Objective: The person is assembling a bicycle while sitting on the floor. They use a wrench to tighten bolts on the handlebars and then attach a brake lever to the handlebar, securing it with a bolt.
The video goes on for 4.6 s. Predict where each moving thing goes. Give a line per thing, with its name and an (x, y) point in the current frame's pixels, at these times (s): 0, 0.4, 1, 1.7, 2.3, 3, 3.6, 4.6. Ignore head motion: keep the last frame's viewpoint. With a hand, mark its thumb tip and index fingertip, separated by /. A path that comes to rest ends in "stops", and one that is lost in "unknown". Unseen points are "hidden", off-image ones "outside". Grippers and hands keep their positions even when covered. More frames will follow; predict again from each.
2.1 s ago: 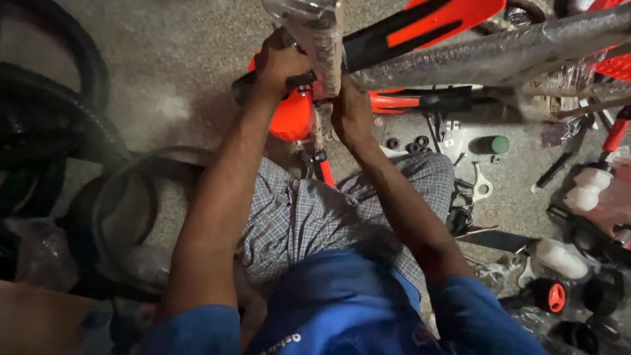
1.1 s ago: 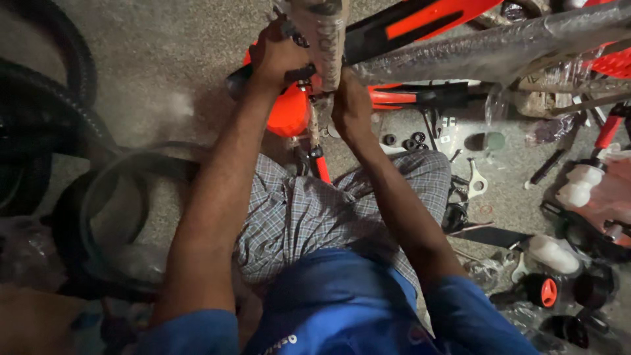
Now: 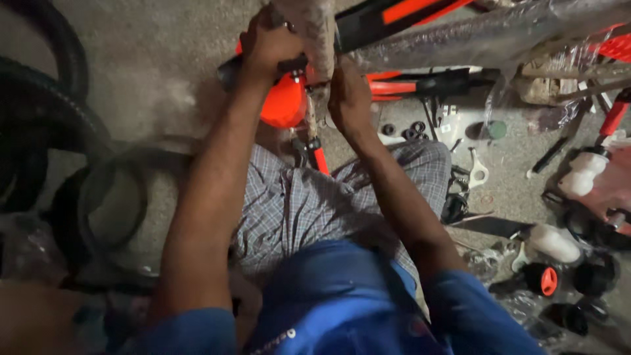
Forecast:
small steel wrench: (337, 44) (344, 59) (338, 56) (338, 51) hidden hidden hidden (340, 62)

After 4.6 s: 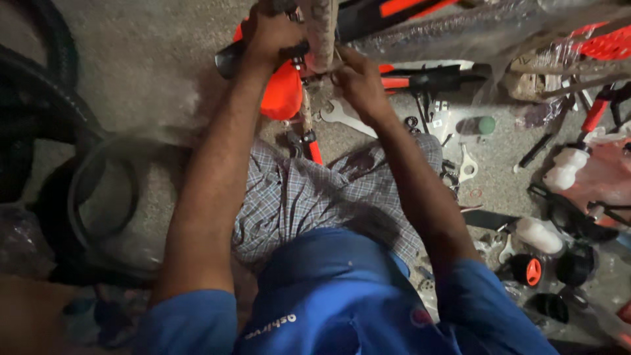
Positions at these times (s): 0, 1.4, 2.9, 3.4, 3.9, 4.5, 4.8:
small steel wrench: (338, 58) (338, 54) (340, 60) hidden hidden (333, 41) (336, 51)
left hand: (314, 24)/(292, 3) (311, 24)/(290, 1) (309, 26)/(296, 4) (307, 25)/(292, 7) (316, 23)/(301, 3) (309, 13)/outside (312, 19)/(296, 6)
right hand: (335, 72)/(328, 58) (337, 75)/(339, 49) (341, 78)/(331, 52) (329, 75)/(323, 65) (331, 71)/(327, 55) (327, 75)/(325, 56) (338, 74)/(334, 53)

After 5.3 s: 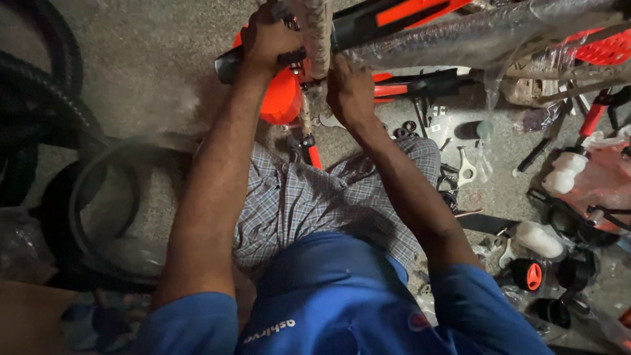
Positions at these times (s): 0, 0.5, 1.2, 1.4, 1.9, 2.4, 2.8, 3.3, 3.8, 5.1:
small steel wrench: (333, 55) (336, 65) (335, 67) (334, 67) (338, 63) (342, 59) (339, 49) (337, 58) (335, 68) hidden
plastic-wrapped bicycle frame with fork and mudguard: (385, 51) (388, 51) (388, 53) (386, 50) (391, 58) (393, 53) (391, 55) (391, 54) (389, 56) (397, 55)
left hand: (302, 25)/(292, 14) (313, 28)/(291, 4) (315, 27)/(294, 10) (307, 25)/(289, 5) (318, 29)/(303, 9) (315, 29)/(298, 5) (317, 28)/(302, 4) (315, 32)/(299, 6) (314, 38)/(301, 17) (317, 41)/(313, 14)
right hand: (333, 75)/(329, 65) (330, 75)/(323, 69) (333, 75)/(335, 55) (332, 78)/(329, 66) (334, 75)/(333, 65) (340, 76)/(338, 54) (331, 76)/(328, 60) (336, 75)/(334, 65) (333, 82)/(323, 76) (337, 72)/(336, 60)

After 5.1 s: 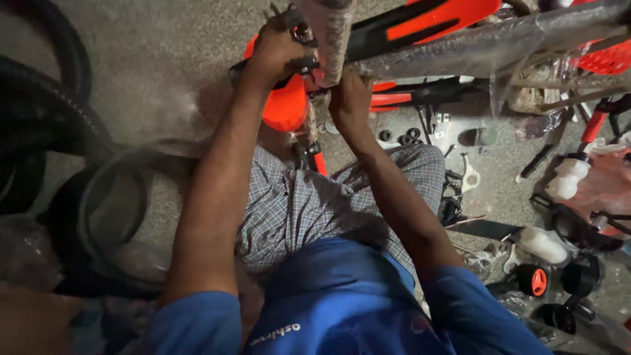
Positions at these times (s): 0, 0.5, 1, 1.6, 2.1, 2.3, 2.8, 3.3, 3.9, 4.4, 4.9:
black brake caliper: (303, 49) (299, 49) (299, 52) (303, 45) (300, 53) (304, 52) (304, 50) (305, 55) (302, 53) (307, 50) (281, 64)
left hand: (316, 51)/(311, 26) (309, 52)/(303, 25) (310, 52)/(306, 27) (311, 53)/(305, 32) (312, 54)/(308, 34) (313, 54)/(307, 37) (313, 61)/(310, 40) (316, 56)/(308, 30) (314, 54)/(309, 24) (316, 56)/(309, 31) (301, 50)/(299, 29)
right hand: (335, 81)/(334, 69) (337, 85)/(337, 72) (344, 89)/(331, 74) (340, 90)/(330, 73) (333, 86)/(330, 74) (334, 84)/(333, 68) (345, 94)/(342, 73) (338, 94)/(333, 83) (331, 86)/(329, 73) (351, 86)/(347, 67) (333, 92)/(337, 71)

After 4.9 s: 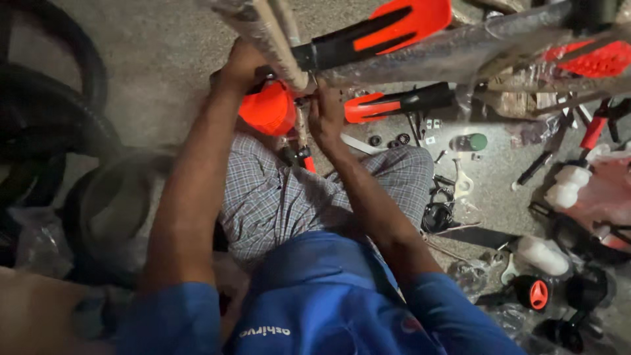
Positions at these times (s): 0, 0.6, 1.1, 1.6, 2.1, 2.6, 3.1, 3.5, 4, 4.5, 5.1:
small steel wrench: (314, 81) (318, 85) (322, 89) (322, 87) (321, 86) (321, 84) (326, 80) (324, 88) hidden hidden (322, 93)
black brake caliper: (264, 72) (274, 75) (281, 66) (282, 62) (286, 62) (283, 56) (286, 59) (287, 61) (285, 61) stops
left hand: (283, 59)/(282, 39) (285, 63)/(283, 45) (292, 65)/(290, 48) stops
right hand: (316, 100)/(318, 80) (316, 94)/(316, 79) (321, 100)/(319, 83) (312, 97)/(310, 83) (315, 90)/(315, 79) (319, 96)/(317, 94) (312, 91)/(311, 80) (324, 100)/(321, 81) (315, 97)/(310, 86) (315, 98)/(315, 81) (320, 102)/(321, 82)

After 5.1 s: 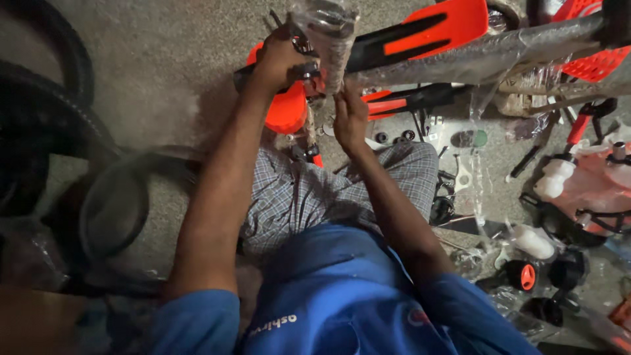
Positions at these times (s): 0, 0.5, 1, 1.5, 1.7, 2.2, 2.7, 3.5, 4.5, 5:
plastic-wrapped bicycle frame with fork and mudguard: (394, 75) (391, 71) (396, 74) (399, 69) (400, 68) (390, 67) (388, 64) (389, 63) (390, 66) (391, 68)
black brake caliper: (306, 58) (302, 56) (308, 54) (308, 50) (310, 48) (296, 47) hidden hidden hidden hidden
left hand: (317, 58)/(308, 35) (315, 60)/(303, 27) (320, 56)/(310, 35) (324, 54)/(311, 35) (324, 54)/(309, 29) (276, 7)/outside (299, 19)/(295, 2) (302, 16)/outside (303, 23)/outside (305, 22)/outside
right hand: (340, 96)/(341, 76) (338, 102)/(335, 98) (331, 84)/(331, 75) (346, 88)/(341, 79) (338, 88)/(338, 77) (331, 85)/(329, 71) (329, 82)/(328, 72) (333, 84)/(334, 69) (333, 88)/(334, 71) (331, 81)/(328, 73)

